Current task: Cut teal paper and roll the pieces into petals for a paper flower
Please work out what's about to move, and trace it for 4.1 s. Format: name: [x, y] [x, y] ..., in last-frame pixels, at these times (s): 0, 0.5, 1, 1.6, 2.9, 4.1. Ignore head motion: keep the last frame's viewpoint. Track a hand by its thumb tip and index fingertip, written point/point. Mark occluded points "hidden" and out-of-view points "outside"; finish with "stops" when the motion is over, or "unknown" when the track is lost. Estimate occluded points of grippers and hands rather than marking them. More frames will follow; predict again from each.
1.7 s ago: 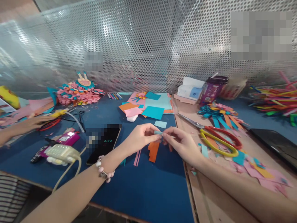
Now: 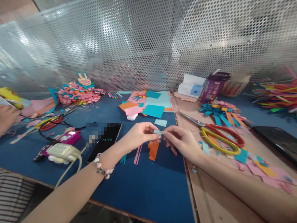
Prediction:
left hand: [162, 137]/[160, 133] [160, 139]/[159, 136] [161, 140]/[160, 138] [161, 137]/[159, 135] [161, 129]/[162, 136] [162, 131]/[160, 136]
right hand: [164, 132]/[163, 136] [164, 133]/[164, 137] [161, 135]/[163, 140] [163, 133]/[166, 138] [163, 133]/[163, 137] [164, 138]/[162, 137]

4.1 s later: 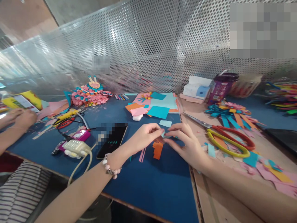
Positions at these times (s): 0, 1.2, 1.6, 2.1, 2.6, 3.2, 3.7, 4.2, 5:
left hand: [166, 131]/[164, 136] [164, 134]/[162, 140] [165, 135]/[164, 140] [163, 133]/[162, 138] [163, 132]/[163, 137] [166, 135]/[163, 137] [163, 134]/[163, 136] [163, 131]/[162, 135] [166, 129]/[166, 119]
right hand: [168, 138]/[166, 137] [166, 141]/[164, 140] [167, 139]/[167, 139] [168, 138]/[166, 137] [168, 136]/[167, 135] [168, 135]/[168, 132] [169, 133]/[166, 134] [167, 134]/[166, 133] [169, 131]/[169, 134]

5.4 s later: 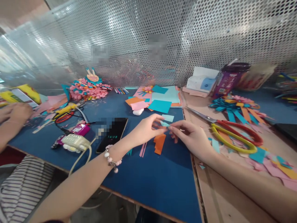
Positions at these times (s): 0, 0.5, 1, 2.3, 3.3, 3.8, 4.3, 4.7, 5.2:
left hand: [167, 129]/[166, 120] [167, 130]/[168, 127] [166, 125]/[165, 125] stops

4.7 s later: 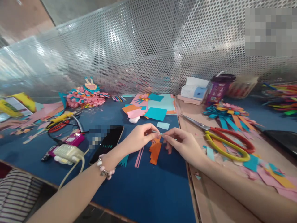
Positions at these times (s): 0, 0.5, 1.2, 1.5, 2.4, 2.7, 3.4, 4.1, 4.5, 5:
small light teal paper piece: [161, 134] [161, 134] [160, 134] [160, 134] [161, 134] [163, 136] [162, 132] [164, 132] [163, 131] [177, 129]
left hand: [159, 134]/[159, 136] [160, 134]/[159, 135] [160, 136]/[159, 137] [161, 136]/[160, 137] [161, 135]/[161, 140] [162, 137]/[162, 141] [162, 135]/[163, 137] unknown
right hand: [164, 135]/[165, 139] [164, 135]/[164, 139] [163, 137]/[164, 138] [163, 136]/[163, 138] [165, 136]/[165, 139] [166, 136]/[167, 144] [166, 135]/[168, 141] [167, 133]/[169, 139] [167, 134]/[169, 139] [170, 134]/[169, 138]

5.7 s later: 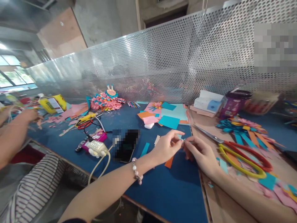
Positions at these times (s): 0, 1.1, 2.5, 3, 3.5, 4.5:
small light teal paper piece: [180, 138] [185, 142] [184, 138] [185, 140] [182, 139] [182, 140]
left hand: [182, 141]/[185, 134] [184, 144]/[188, 141] [186, 140]/[185, 140] [182, 137]/[182, 140] [181, 136]/[181, 139] [182, 141]/[182, 143]
right hand: [185, 141]/[185, 146] [188, 140]/[189, 149] [186, 145]/[187, 153] [188, 141]/[186, 150] [185, 143]/[186, 150] [187, 140]/[187, 140]

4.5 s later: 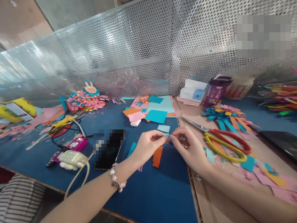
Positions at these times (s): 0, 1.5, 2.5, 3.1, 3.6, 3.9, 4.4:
right hand: [173, 136]/[173, 136] [173, 138]/[173, 137] [171, 139]/[169, 140] [171, 140]/[167, 137] [172, 133]/[172, 138] [170, 136]/[173, 142] [171, 137]/[173, 142]

